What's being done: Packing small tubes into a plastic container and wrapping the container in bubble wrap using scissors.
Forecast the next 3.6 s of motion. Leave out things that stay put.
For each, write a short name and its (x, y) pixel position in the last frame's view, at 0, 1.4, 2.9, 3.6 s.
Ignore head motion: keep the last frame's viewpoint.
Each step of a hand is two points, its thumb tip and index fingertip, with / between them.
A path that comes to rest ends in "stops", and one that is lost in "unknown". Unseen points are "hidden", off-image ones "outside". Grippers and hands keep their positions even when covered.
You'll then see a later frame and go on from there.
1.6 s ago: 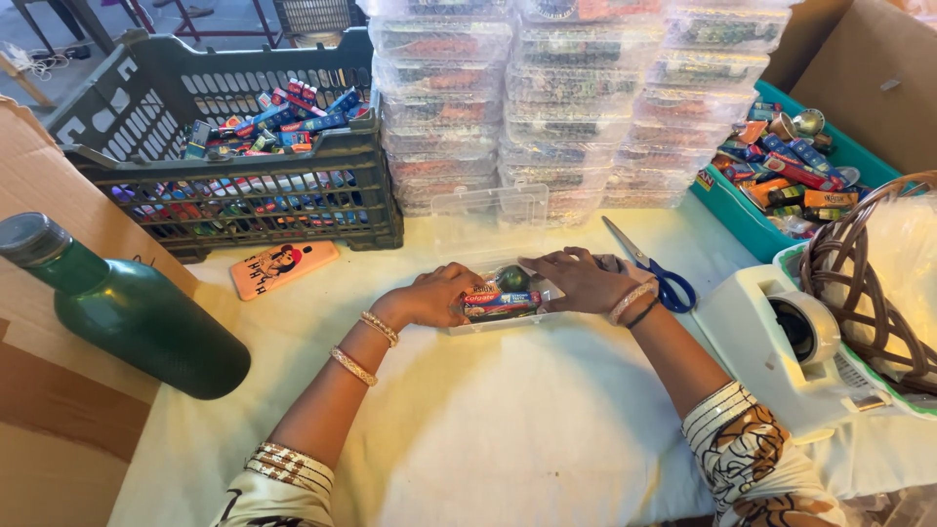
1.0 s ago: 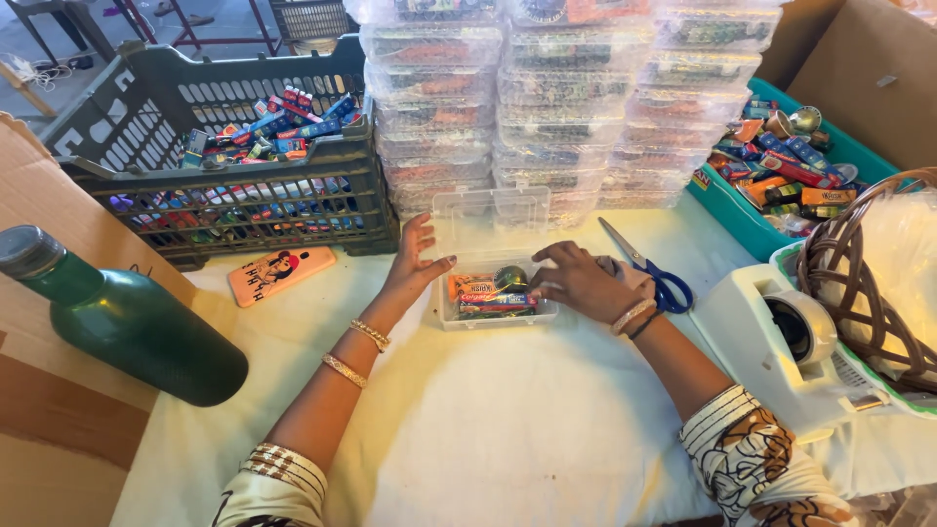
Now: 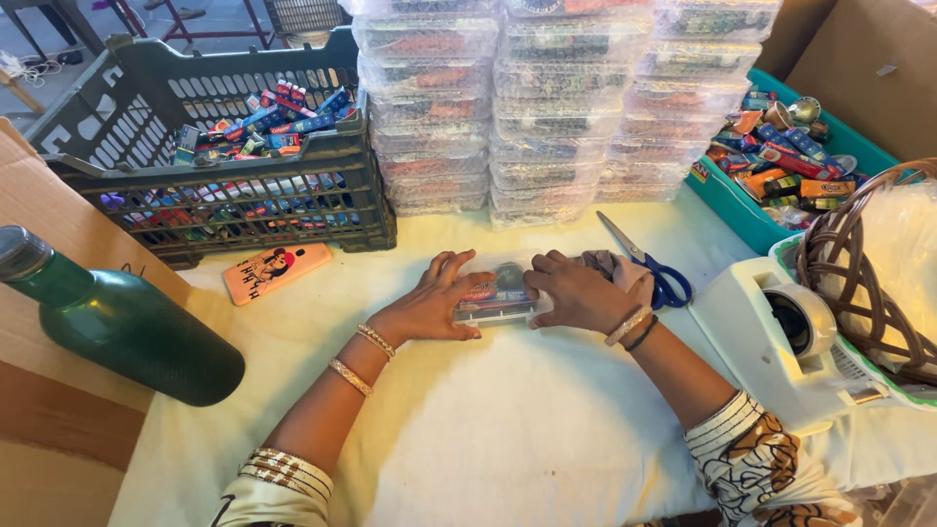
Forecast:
clear plastic container with small tubes: (495, 293) (521, 272) stops
left hand: (476, 340)/(493, 277) (477, 316)/(482, 274) outside outside
right hand: (535, 329)/(538, 300) (578, 248)/(570, 250) (568, 258)/(571, 250) (569, 259)/(571, 250)

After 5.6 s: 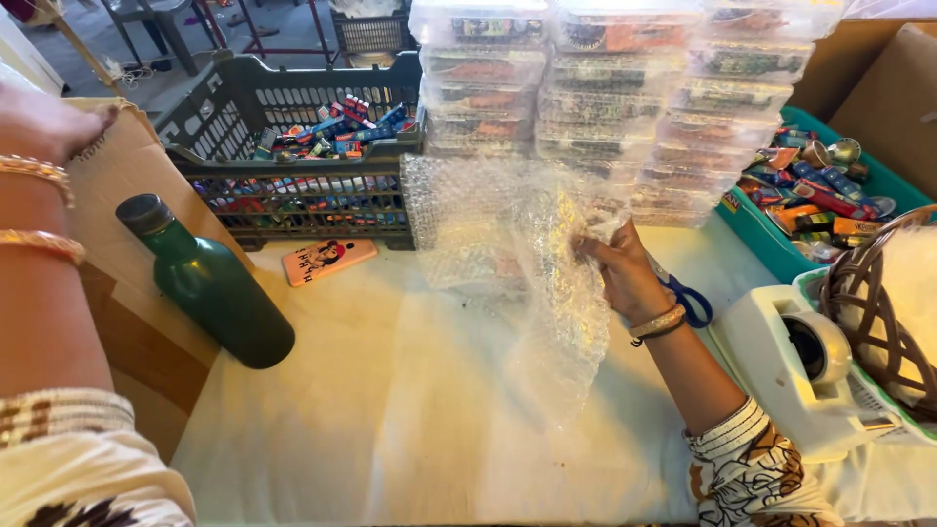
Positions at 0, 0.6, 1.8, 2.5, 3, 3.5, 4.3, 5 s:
bubble wrap sheet: (520, 256) (545, 252) (543, 354) (512, 256) (486, 234) (454, 242) (386, 258) (446, 336)
left hand: (93, 76)/(63, 86) (454, 197)/(435, 202) (531, 257)/(520, 259) (347, 220)/(333, 200) (252, 192)/(267, 154) unknown
right hand: (584, 242)/(594, 208) (653, 205)/(635, 196) (577, 248)/(572, 251) (714, 216)/(717, 219) (720, 226)/(725, 232) (643, 211)/(642, 215) (512, 245)/(500, 214) (548, 275)/(531, 266)

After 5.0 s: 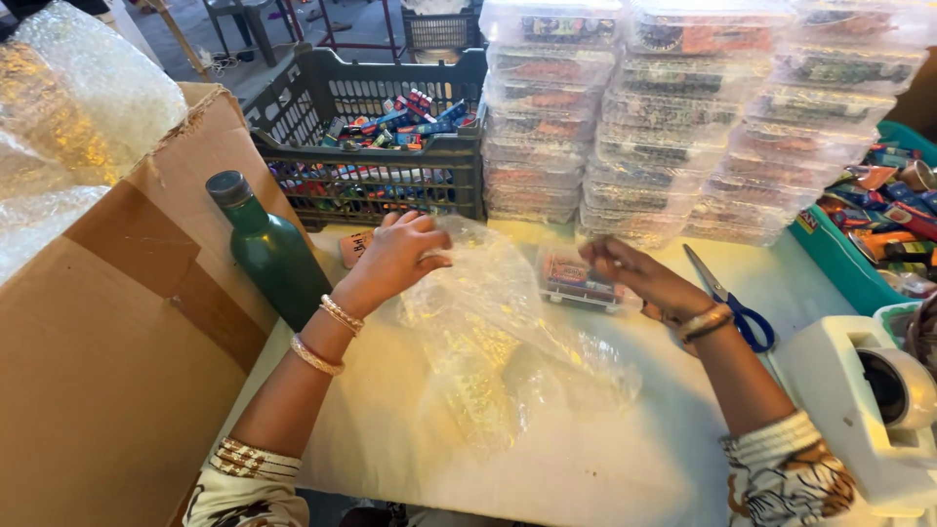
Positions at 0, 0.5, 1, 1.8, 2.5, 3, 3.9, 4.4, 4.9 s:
bubble wrap sheet: (490, 329) (527, 315) (534, 212) (562, 293) (555, 252) (469, 301) (557, 257) (542, 252) (535, 223)
left hand: (448, 266)/(440, 250) (492, 249)/(480, 207) (427, 137)/(413, 105) (430, 191)/(426, 155) (475, 260)/(457, 211) (379, 242)/(382, 176) (486, 236)/(521, 214) (496, 245)/(499, 215) (441, 202)/(455, 169)
right hand: (599, 279)/(582, 269) (606, 226)/(614, 188) (696, 191)/(715, 173) (706, 188)/(699, 186) (695, 201)/(698, 184) (710, 267)/(709, 224) (642, 246)/(653, 215) (612, 252)/(629, 243) (654, 254)/(655, 241)

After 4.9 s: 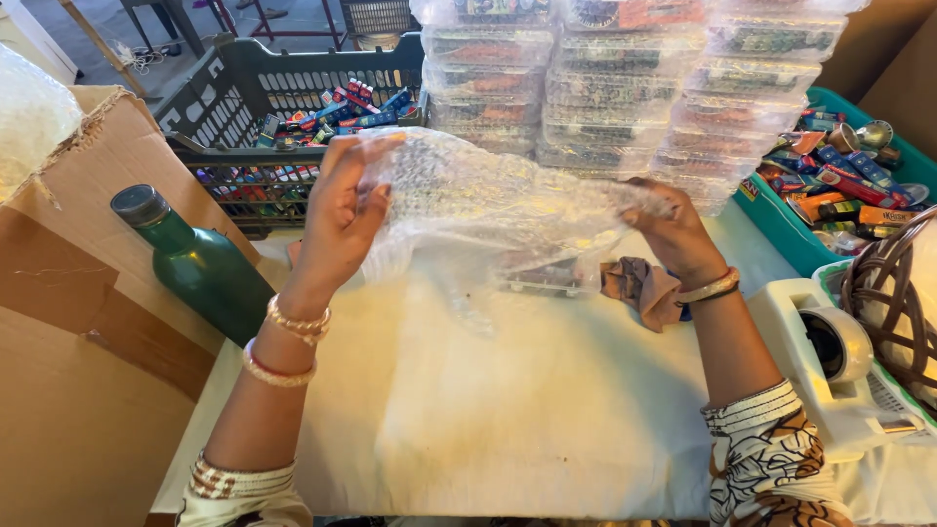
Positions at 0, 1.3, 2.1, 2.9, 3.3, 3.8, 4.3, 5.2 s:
bubble wrap sheet: (490, 205) (452, 211) (494, 233) (484, 275) (491, 318) (499, 326) (502, 356) (513, 370)
left hand: (387, 190)/(398, 153) (471, 110)/(444, 106) (682, 259)/(669, 238) (423, 154)/(401, 152) (546, 344)/(556, 291) (548, 409)/(574, 367) (525, 409)/(553, 361) (471, 448)/(530, 392)
right hand: (613, 227)/(613, 213) (557, 235)/(579, 207) (530, 273)/(532, 233) (592, 245)/(575, 220) (593, 263)/(578, 251) (585, 308)/(574, 270) (583, 305)/(582, 294) (634, 417)/(604, 371)

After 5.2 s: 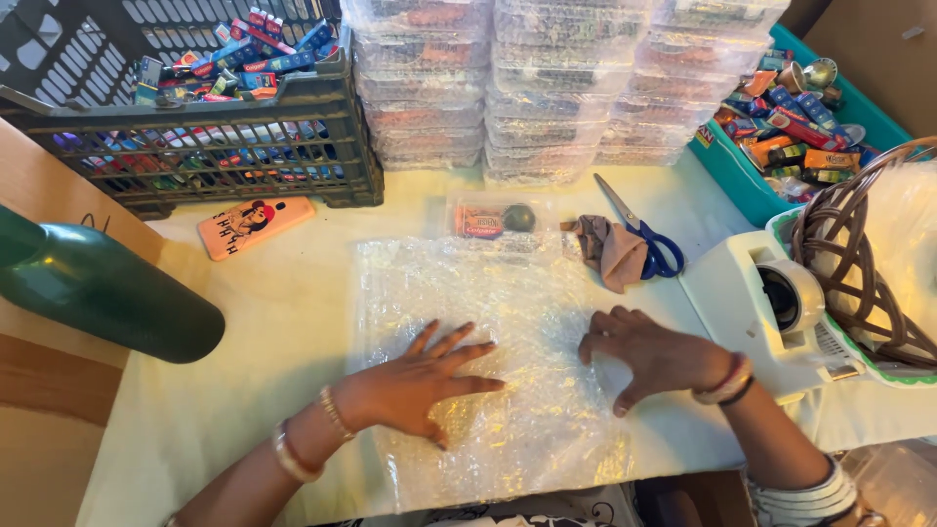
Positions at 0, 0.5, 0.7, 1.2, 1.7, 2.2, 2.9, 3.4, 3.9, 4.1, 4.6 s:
clear plastic container with small tubes: (495, 222) (499, 225) (502, 225) (512, 212) stops
bubble wrap sheet: (483, 366) (445, 373) (424, 382) (430, 377) (424, 376) (438, 369) (448, 370) (444, 367) stops
left hand: (442, 455)/(503, 389) (380, 454)/(435, 397) (386, 419)/(407, 390) (468, 366)/(484, 301) (439, 344)/(448, 277) (459, 294)/(457, 267) (498, 388)/(529, 308) (479, 372)/(504, 308) (563, 311)/(552, 287) (546, 295)/(535, 293) (551, 304)/(545, 292)
right hand: (614, 407)/(580, 358) (528, 252)/(524, 234) (547, 248)/(544, 231) (521, 250)/(521, 219) (533, 277)/(540, 268) (554, 278)/(556, 259) (584, 277)/(586, 266) (628, 250)/(623, 239) (648, 256)/(652, 230) (641, 266)/(650, 232) (646, 271)/(664, 239)

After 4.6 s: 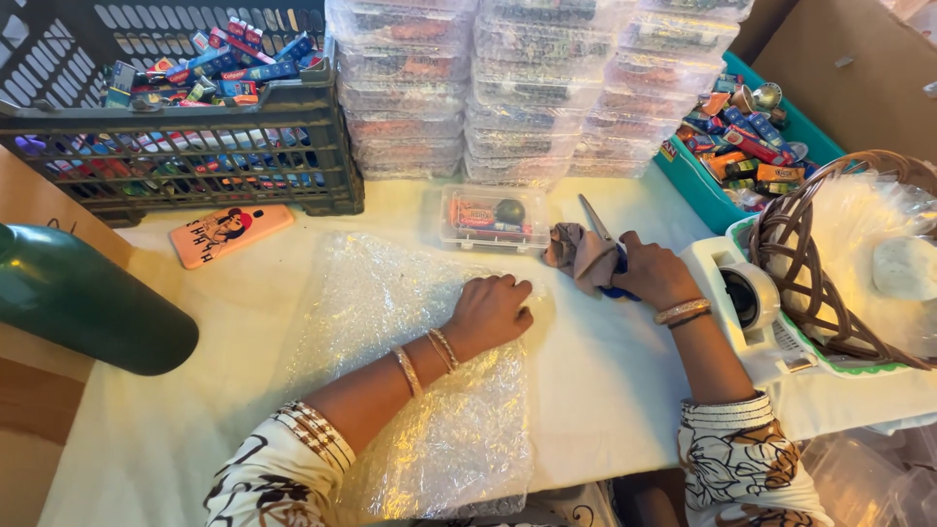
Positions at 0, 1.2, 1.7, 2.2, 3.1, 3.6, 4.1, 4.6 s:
bubble wrap sheet: (417, 373) (403, 369) (399, 370) (403, 371) (407, 373) (395, 358) (388, 342) (380, 332)
blue-handled scissors: (615, 249) (572, 332) (579, 352) (588, 340) (600, 339) (587, 333) (569, 306) (546, 277)
left hand: (526, 311)/(519, 300) (508, 281)/(504, 282) (507, 276)/(501, 277) (521, 295)/(519, 287) (506, 283)/(508, 267) (510, 292)/(495, 274) (484, 267)/(488, 233) (457, 250)/(475, 207)
right hand: (613, 278)/(629, 247) (616, 341)/(572, 342) (626, 349)/(580, 366) (634, 342)/(588, 358) (636, 351)/(596, 359) (621, 340)/(587, 350) (619, 324)/(568, 311) (593, 297)/(558, 272)

